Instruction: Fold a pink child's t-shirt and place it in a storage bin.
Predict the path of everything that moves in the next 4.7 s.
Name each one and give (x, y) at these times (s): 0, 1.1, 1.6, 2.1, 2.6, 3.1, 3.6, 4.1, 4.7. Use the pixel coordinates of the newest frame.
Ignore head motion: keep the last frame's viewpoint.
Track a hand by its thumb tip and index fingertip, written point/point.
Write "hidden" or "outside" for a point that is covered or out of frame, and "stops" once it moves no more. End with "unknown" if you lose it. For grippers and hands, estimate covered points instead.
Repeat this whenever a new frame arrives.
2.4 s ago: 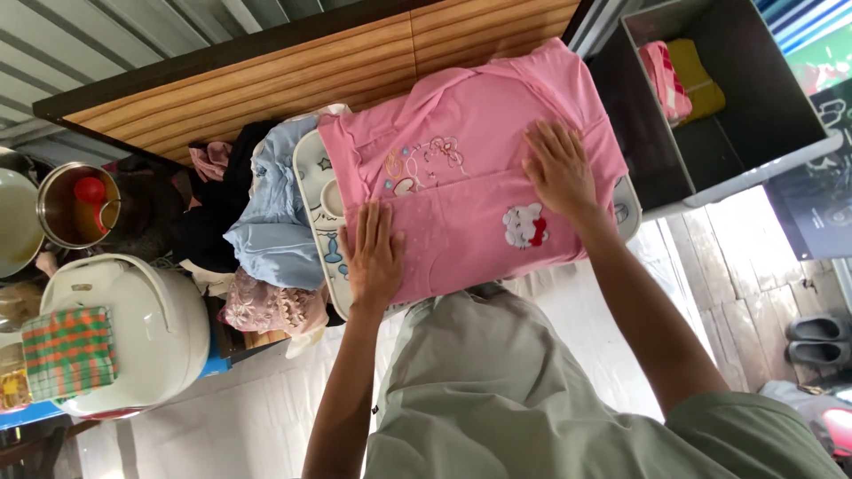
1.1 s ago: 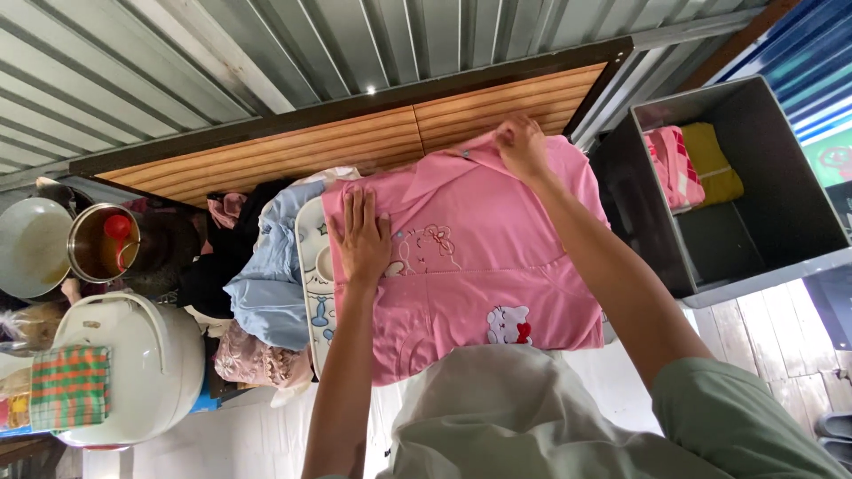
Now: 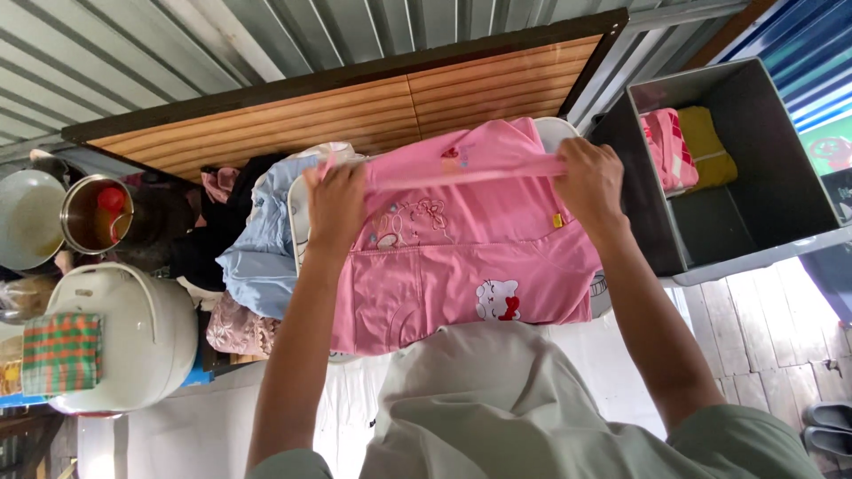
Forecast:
left hand: (356, 189)/(363, 172) (339, 214)/(327, 222) (312, 213)/(309, 217) (346, 239)/(342, 231) (325, 241)/(324, 234) (299, 193)/(305, 193) (312, 211)/(296, 216) (342, 274)/(325, 267) (347, 286)/(340, 289)
right hand: (560, 164)/(562, 161) (539, 154)/(547, 128) (568, 149)/(561, 135) (562, 166)/(555, 147) (480, 170)/(462, 161) (467, 127)/(458, 125) (466, 187)/(459, 165) (541, 250)/(541, 229) (512, 248)/(514, 229)

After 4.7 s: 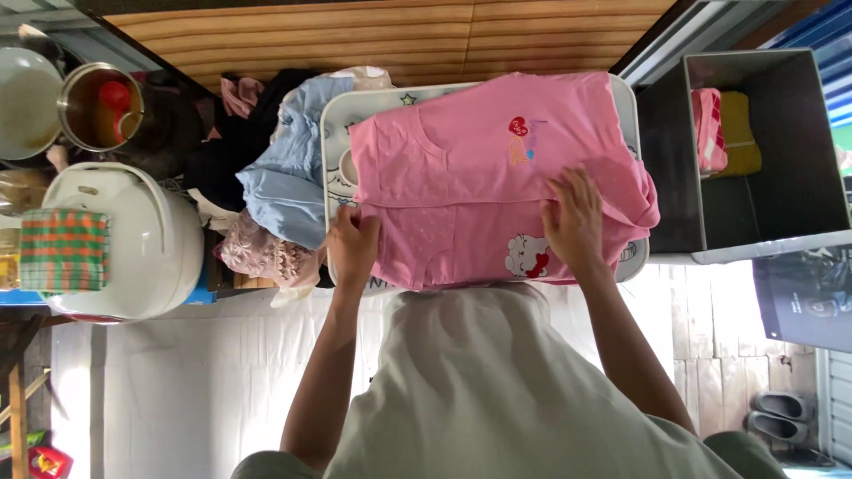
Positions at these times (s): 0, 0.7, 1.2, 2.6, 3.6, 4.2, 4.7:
pink child's shirt: (495, 186) (488, 194) (490, 191) (458, 205) (466, 204) (481, 207) (501, 208)
left hand: (372, 218)/(363, 220) (368, 182)/(358, 181) (371, 195)/(362, 191) (358, 195)/(350, 170) (474, 177)/(472, 142) (491, 168)/(486, 135) (495, 163)/(488, 131)
right hand: (545, 202)/(552, 182) (469, 182)/(468, 160) (513, 191)/(517, 162) (523, 178)/(529, 161) (619, 200)/(622, 175) (677, 216)/(676, 203) (737, 205)/(730, 189)

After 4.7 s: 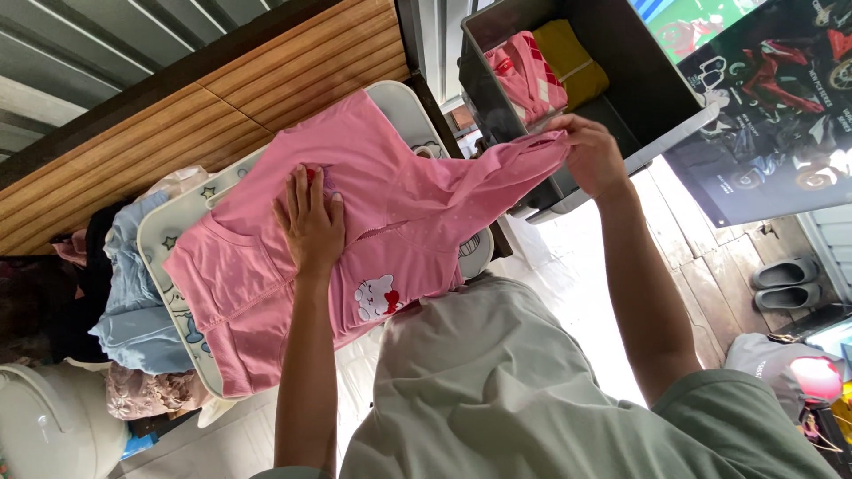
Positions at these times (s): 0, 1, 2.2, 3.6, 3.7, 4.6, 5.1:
pink child's shirt: (357, 237) (359, 231) (342, 246) (355, 230) (350, 228) (348, 237) (345, 235)
left hand: (337, 196)/(317, 169) (336, 193)/(316, 167) (223, 272)/(206, 254) (260, 305)/(253, 307) (237, 300)/(235, 303) (183, 257)/(176, 251) (192, 262)/(170, 253)
right hand: (566, 135)/(553, 124) (570, 155)/(561, 145) (415, 174)/(410, 154) (319, 257)/(306, 249) (320, 278)/(308, 271) (316, 356)/(283, 359) (374, 145)/(375, 120)

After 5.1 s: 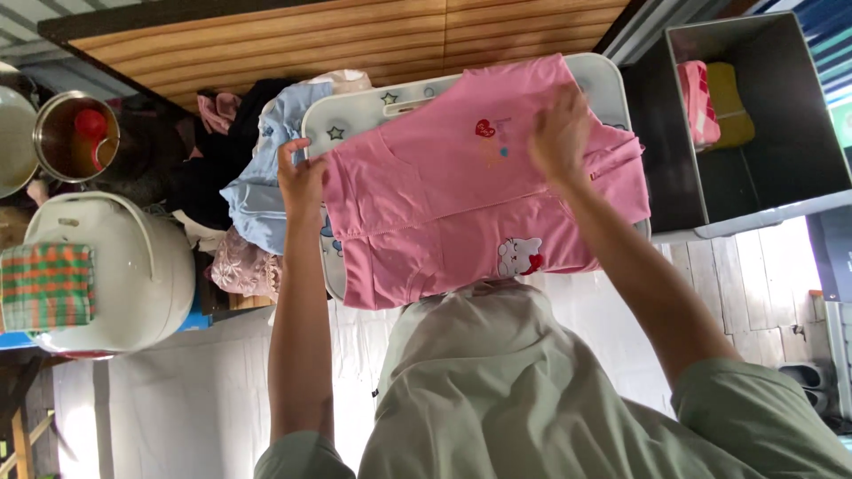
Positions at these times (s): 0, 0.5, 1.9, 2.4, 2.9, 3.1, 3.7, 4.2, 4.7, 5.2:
pink child's shirt: (479, 186) (481, 190) (493, 179) (489, 184) (482, 181) (484, 179) (487, 180) (487, 178) (489, 170) (487, 177)
left hand: (326, 160)/(309, 144) (325, 140)/(323, 140) (372, 188)/(376, 179) (360, 163)/(358, 160) (344, 123)/(342, 119) (340, 114)/(342, 111) (351, 136)/(341, 123) (368, 117)/(369, 112) (394, 118)/(385, 91) (362, 163)/(342, 146)
right hand: (542, 110)/(554, 87) (596, 63)/(599, 64) (563, 171)/(556, 155) (573, 114)/(575, 110) (583, 61)/(588, 54) (598, 62)/(578, 41) (588, 78)/(582, 51) (600, 70)/(588, 46) (564, 104)/(567, 64) (535, 149)/(532, 120)

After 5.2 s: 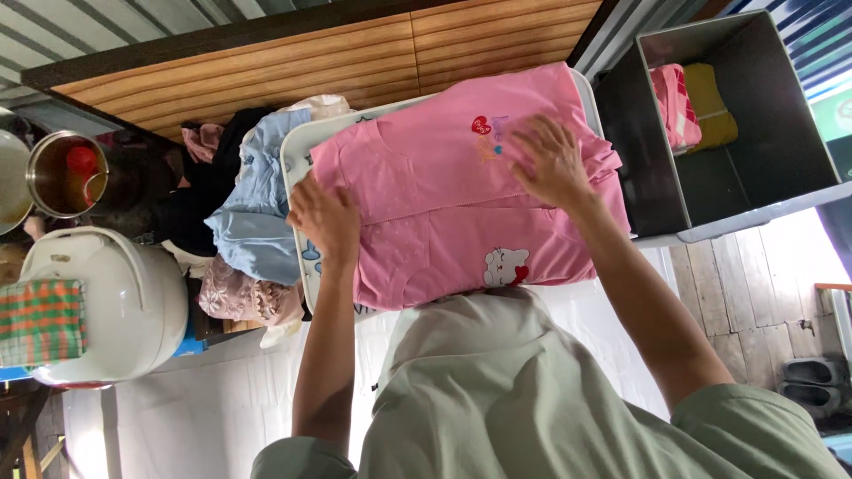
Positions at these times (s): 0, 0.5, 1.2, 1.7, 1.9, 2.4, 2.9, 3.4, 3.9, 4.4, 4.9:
pink child's shirt: (466, 193) (473, 194) (467, 197) (466, 202) (471, 200) (466, 195) (468, 197) (467, 197) (468, 192) (461, 219) (448, 220)
left hand: (342, 186)/(321, 170) (328, 192)/(316, 188) (348, 278)/(342, 280) (342, 282)/(339, 265) (383, 256)/(382, 230) (413, 236)/(407, 202) (352, 289)/(328, 283) (345, 301)/(331, 288) (346, 301)/(346, 285) (329, 297)/(333, 293) (449, 312)/(453, 301)
right hand: (511, 163)/(506, 134) (467, 193)/(462, 189) (499, 251)/(498, 230) (567, 258)/(577, 240) (561, 224)/(564, 201) (539, 220)/(553, 181) (580, 260)/(582, 241) (560, 288)/(572, 272) (540, 296)/(537, 289) (584, 339)/(574, 344) (559, 347)/(551, 328)

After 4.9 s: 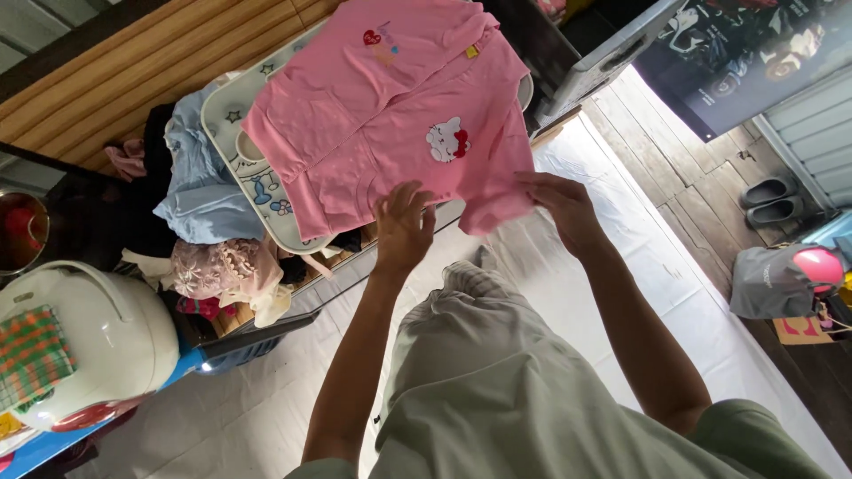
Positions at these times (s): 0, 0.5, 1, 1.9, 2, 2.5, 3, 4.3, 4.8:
pink child's shirt: (389, 117) (393, 108) (404, 106) (408, 102) (412, 99) (400, 113) (397, 117) (392, 124) (394, 112)
left hand: (428, 209)/(426, 195) (340, 192)/(330, 170) (327, 195)/(321, 174) (369, 188)/(358, 181) (345, 190)/(344, 186) (313, 202)/(307, 197) (284, 199)/(282, 192) (496, 91)/(489, 90) (489, 73)/(489, 63)
right hand: (536, 193)/(522, 180) (544, 148)/(540, 137) (476, 103)/(468, 89) (487, 109)/(485, 97) (494, 112)/(491, 92) (502, 98)/(490, 81) (518, 94)/(507, 80) (522, 123)/(519, 92) (538, 106)/(534, 97)

